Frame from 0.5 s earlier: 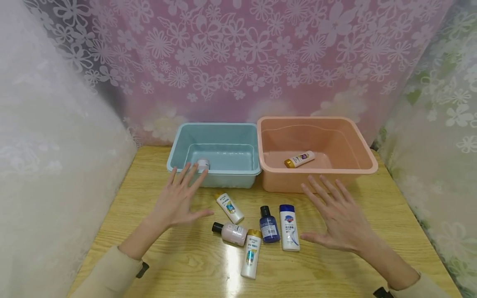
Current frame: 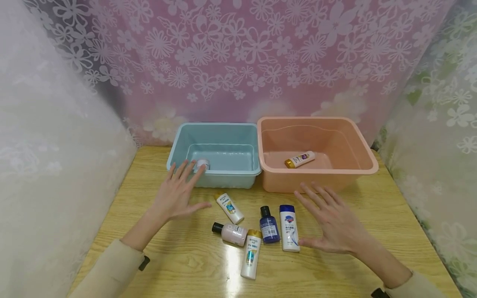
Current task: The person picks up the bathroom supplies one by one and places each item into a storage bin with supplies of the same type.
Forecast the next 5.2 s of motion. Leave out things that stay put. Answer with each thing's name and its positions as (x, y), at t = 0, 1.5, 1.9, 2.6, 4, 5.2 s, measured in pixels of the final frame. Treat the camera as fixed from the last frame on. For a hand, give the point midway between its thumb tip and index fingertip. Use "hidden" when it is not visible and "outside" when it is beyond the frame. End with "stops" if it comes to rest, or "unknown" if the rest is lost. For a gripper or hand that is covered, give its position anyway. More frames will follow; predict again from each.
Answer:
left hand: (214, 183) (209, 180) (209, 176) stops
right hand: (300, 216) (292, 226) (292, 226) (290, 228) (287, 230) (293, 225)

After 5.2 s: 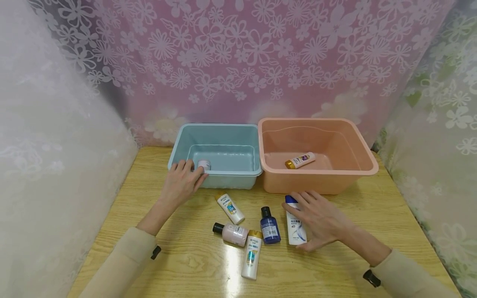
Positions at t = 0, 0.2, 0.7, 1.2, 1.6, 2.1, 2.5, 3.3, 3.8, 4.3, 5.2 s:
white body wash bottle with blue cap: (295, 221) (296, 219) (297, 215) (296, 207) (297, 197) (301, 185) (303, 174) (302, 156) (305, 147) (313, 141) (325, 144)
right hand: (294, 225) (295, 225) (296, 220) (295, 213) (297, 203) (299, 191) (302, 182) (302, 164) (305, 153) (312, 147) (323, 149)

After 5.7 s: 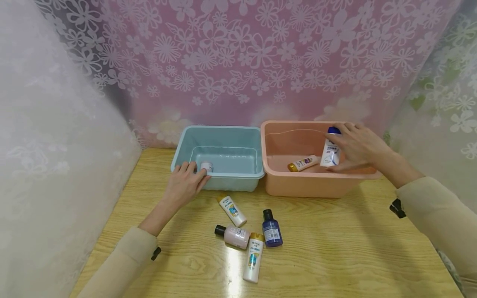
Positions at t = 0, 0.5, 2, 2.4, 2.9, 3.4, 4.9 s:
white body wash bottle with blue cap: (332, 147) (336, 148) (322, 163) stops
right hand: (328, 152) (334, 152) (341, 152) (341, 150) (341, 148) (338, 151) (310, 186)

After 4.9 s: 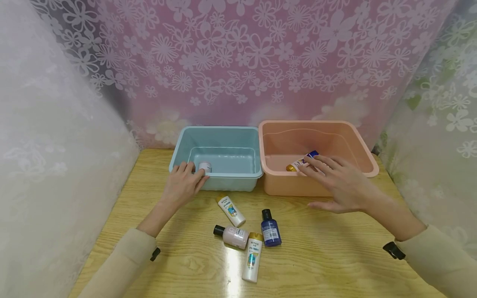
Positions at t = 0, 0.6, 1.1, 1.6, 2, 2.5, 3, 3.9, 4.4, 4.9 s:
right hand: (308, 186) (296, 201) (289, 212) (282, 220) (272, 226) (267, 229) (266, 232) stops

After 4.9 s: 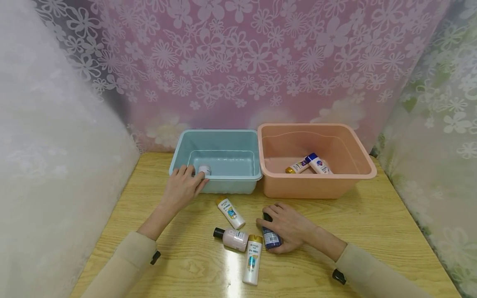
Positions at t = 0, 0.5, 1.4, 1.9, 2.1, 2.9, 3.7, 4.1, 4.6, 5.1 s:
dark blue bottle with black cap: (271, 233) (272, 235) (280, 229) (283, 221) (285, 218) (294, 193) (303, 173) (307, 164) (309, 156) (310, 153)
right hand: (266, 236) (267, 237) (278, 232) (281, 224) (281, 220) (291, 195) (300, 174) (304, 166) (306, 160) (308, 156)

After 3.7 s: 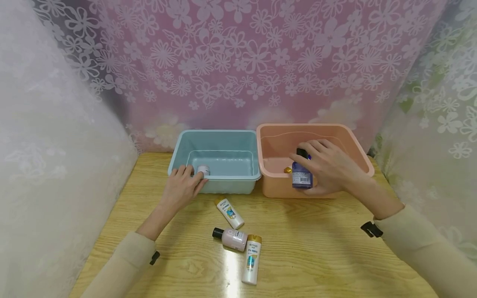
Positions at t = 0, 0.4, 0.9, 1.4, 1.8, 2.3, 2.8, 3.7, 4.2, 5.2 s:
dark blue bottle with black cap: (302, 171) (306, 161) (308, 154) (309, 150) (308, 149) (305, 148) (303, 149) (307, 152) (308, 159) (309, 174)
right hand: (299, 172) (303, 163) (305, 157) (307, 154) (307, 152) (305, 152) (304, 152) (308, 154) (305, 148) (306, 149)

